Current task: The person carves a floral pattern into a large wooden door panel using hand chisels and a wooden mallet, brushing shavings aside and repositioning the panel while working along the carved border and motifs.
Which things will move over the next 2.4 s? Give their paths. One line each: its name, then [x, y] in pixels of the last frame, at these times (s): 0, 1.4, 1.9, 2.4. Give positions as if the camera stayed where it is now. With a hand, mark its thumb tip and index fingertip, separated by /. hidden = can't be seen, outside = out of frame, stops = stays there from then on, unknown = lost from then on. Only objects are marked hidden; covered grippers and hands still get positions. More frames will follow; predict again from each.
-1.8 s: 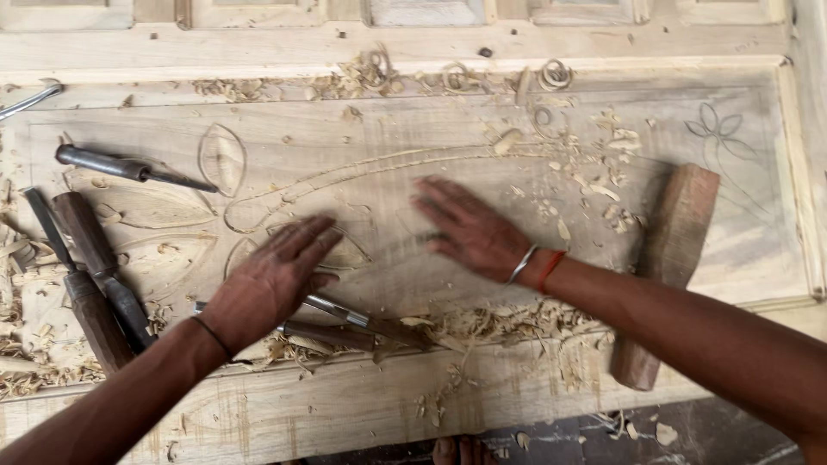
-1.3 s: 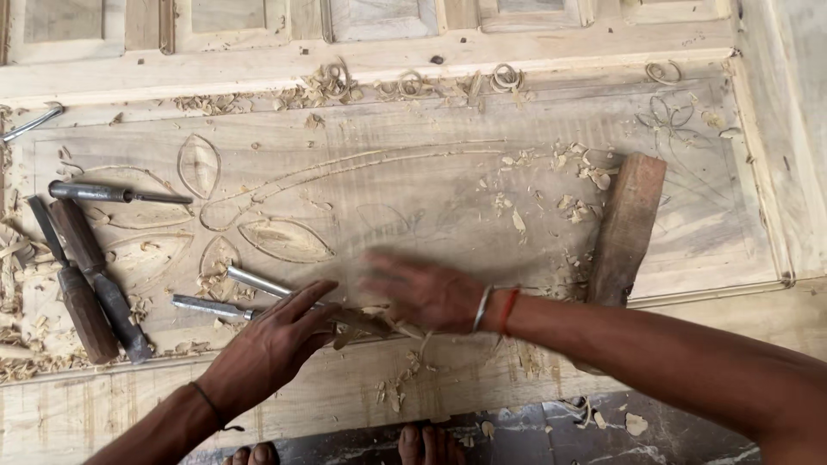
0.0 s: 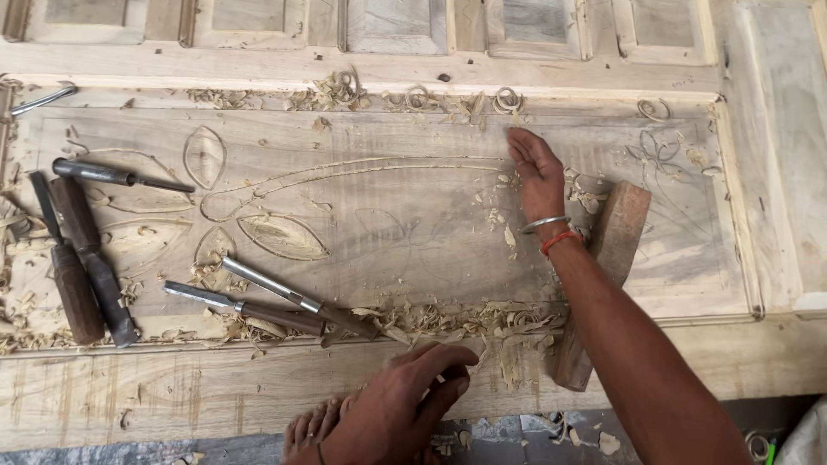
left hand: [464, 380]/[470, 360] [351, 157]/[343, 143] [367, 379]/[365, 330] [378, 402]/[381, 374]
right hand: [519, 162]/[514, 129] [458, 186]/[454, 171] [443, 226]/[433, 212] [658, 256]/[670, 253]

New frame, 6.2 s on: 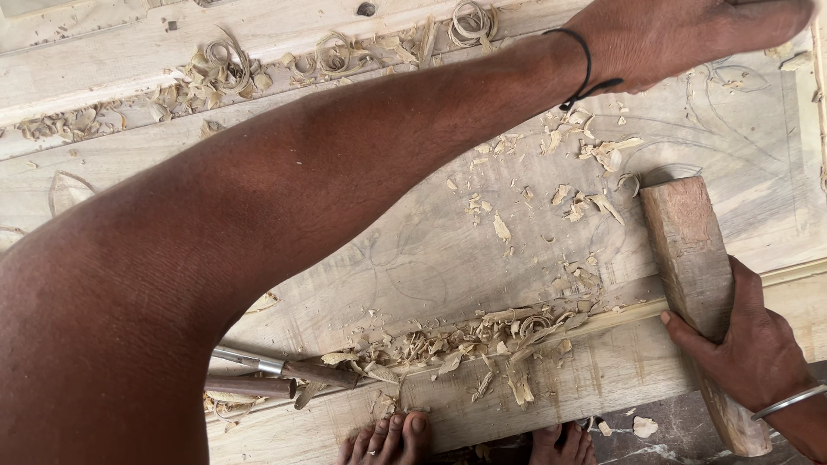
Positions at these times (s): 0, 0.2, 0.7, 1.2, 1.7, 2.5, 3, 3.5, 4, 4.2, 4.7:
wooden block mallet: [699, 297] [703, 293] outside outside outside outside [812, 161] [820, 161] outside [816, 16] [802, 4]
long chisel with brown faceted wooden handle: [756, 4] [746, 3] outside outside outside outside outside outside outside [701, 3] [694, 5]
left hand: [747, 23]/[796, 17] [782, 51]/[761, 16] [745, 45]/[710, 34] [744, 31]/[706, 35] [731, 23]/[701, 24] [725, 22]/[692, 27] [713, 16]/[692, 17] [712, 20]/[689, 15] [712, 27]/[686, 23] [707, 27]/[677, 27] [704, 23]/[689, 14]
right hand: [668, 324]/[739, 257] [670, 314]/[737, 261] [782, 136]/outside [808, 93]/outside [768, 115]/[796, 85] [797, 81]/[824, 59] [781, 91]/[813, 68] [775, 95]/[803, 76] [572, 377]/[596, 379] [566, 384]/[589, 387] [559, 389]/[581, 392]

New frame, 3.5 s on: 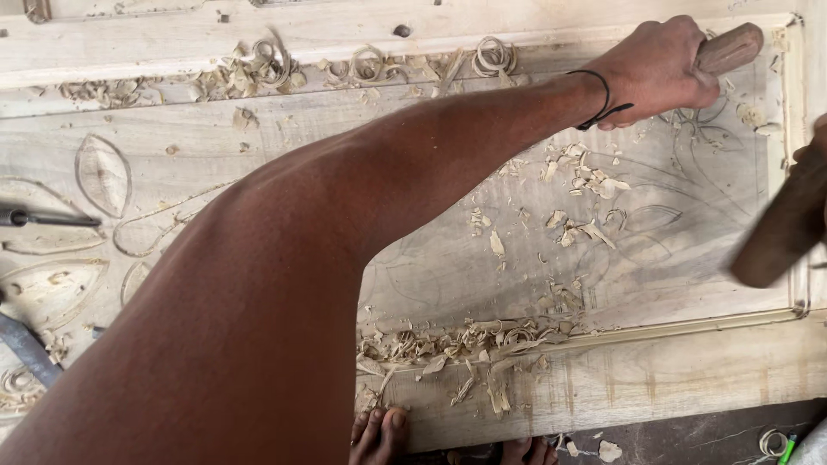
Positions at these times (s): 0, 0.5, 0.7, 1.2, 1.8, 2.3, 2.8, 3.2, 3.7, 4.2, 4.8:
wooden block mallet: [786, 222] [800, 229] [791, 98] [779, 86] [779, 89] [780, 92] [762, 79] [773, 215] [766, 148] [760, 76] [788, 166]
long chisel with brown faceted wooden handle: [698, 59] [694, 67] [693, 70] [687, 71] [683, 65] [675, 66] [666, 75] [656, 63] [649, 67] [640, 63] [628, 57]
left hand: [700, 87]/[681, 80] [699, 93]/[679, 86] [695, 92]/[670, 89] [693, 88]/[681, 79] [692, 91]/[675, 83] [684, 92]/[676, 75] [686, 100]/[661, 87] [672, 89]/[649, 80] [667, 95]/[641, 83] [652, 91]/[639, 70] [648, 81]/[627, 65]
right hand: [750, 159]/[775, 146] [546, 404]/[569, 409] [539, 410]/[561, 415] [532, 415]/[553, 420] [530, 415]/[549, 420] [521, 416]/[542, 422] [523, 416]/[538, 424] [530, 415]/[546, 422] stops

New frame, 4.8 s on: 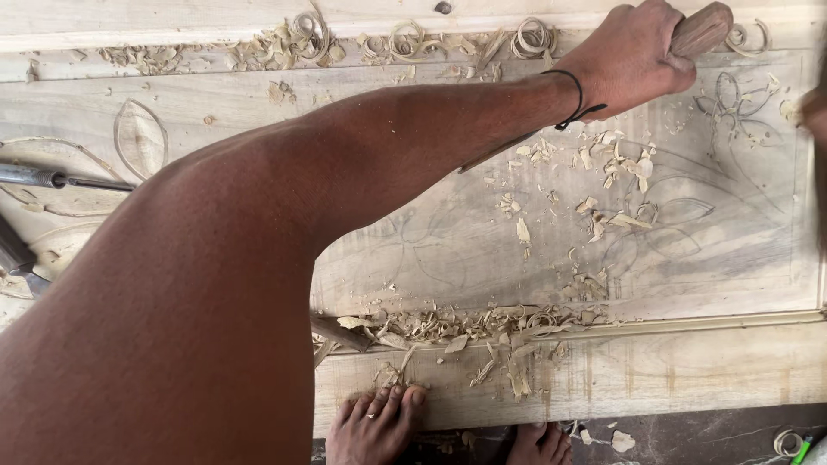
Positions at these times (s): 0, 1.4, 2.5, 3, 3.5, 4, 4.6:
wooden block mallet: [821, 168] [777, 77] [811, 163] outside outside outside hidden
long chisel with brown faceted wooden handle: [671, 46] [631, 44] [737, 3] [749, 66] [742, 39] [746, 36] [734, 40]
left hand: [690, 72]/[667, 56] [657, 64]/[632, 53] [772, 23]/[730, 43] [767, 89]/[761, 73] [760, 70]/[760, 28] [760, 67]/[763, 24] [748, 70]/[755, 33]
right hand: [540, 404]/[557, 411] [655, 233]/[669, 223] [764, 164]/[775, 161] [786, 162]/[799, 152] [549, 394]/[568, 392] [542, 414]/[562, 417] [539, 415]/[560, 418]

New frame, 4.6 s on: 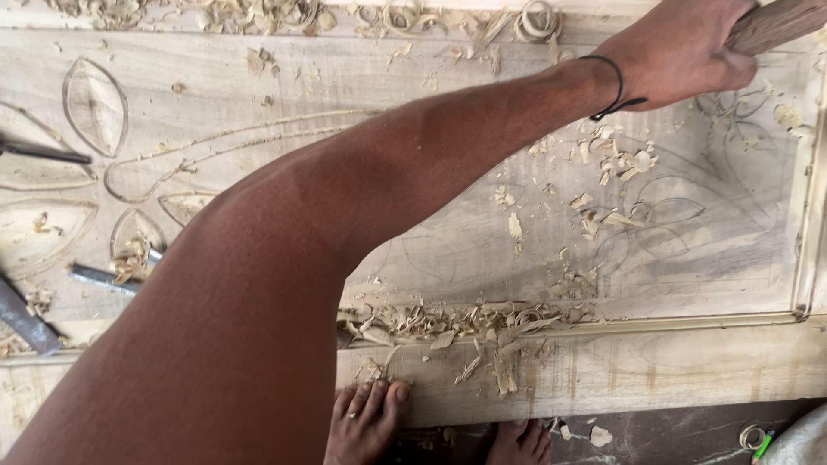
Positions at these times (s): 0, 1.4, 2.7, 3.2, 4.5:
long chisel with brown faceted wooden handle: [731, 39] [707, 35] [689, 40] [682, 43] [693, 49]
left hand: [743, 70]/[752, 33] [723, 65]/[727, 25] [703, 68]/[703, 31] [696, 71]/[690, 47] [709, 71]/[706, 33]

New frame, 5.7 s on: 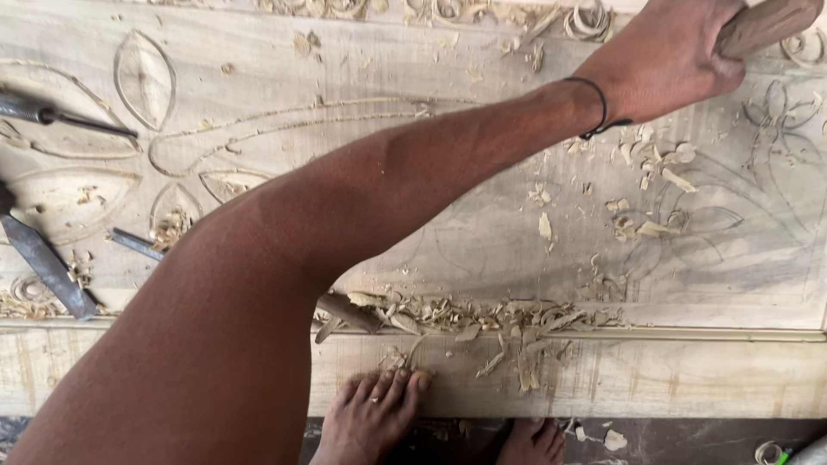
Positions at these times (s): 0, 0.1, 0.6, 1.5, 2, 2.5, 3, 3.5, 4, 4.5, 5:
wooden block mallet: hidden [813, 222] hidden hidden hidden [798, 55] [792, 195] [790, 111] [788, 20] [784, 45] [806, 202]
long chisel with brown faceted wooden handle: [721, 41] [721, 39] [709, 36] [695, 42] [685, 47] [678, 42] [674, 34] [665, 31] [655, 32] [652, 28] [649, 41]
left hand: [732, 70]/[729, 42] [737, 63]/[735, 30] [730, 61]/outside [713, 67]/[703, 41] [704, 72]/[697, 50] [697, 64]/[687, 42] [687, 60]/[675, 44] [683, 54]/[669, 34] [672, 55]/[661, 37] [670, 54]/[657, 39] [665, 68]/[651, 51]

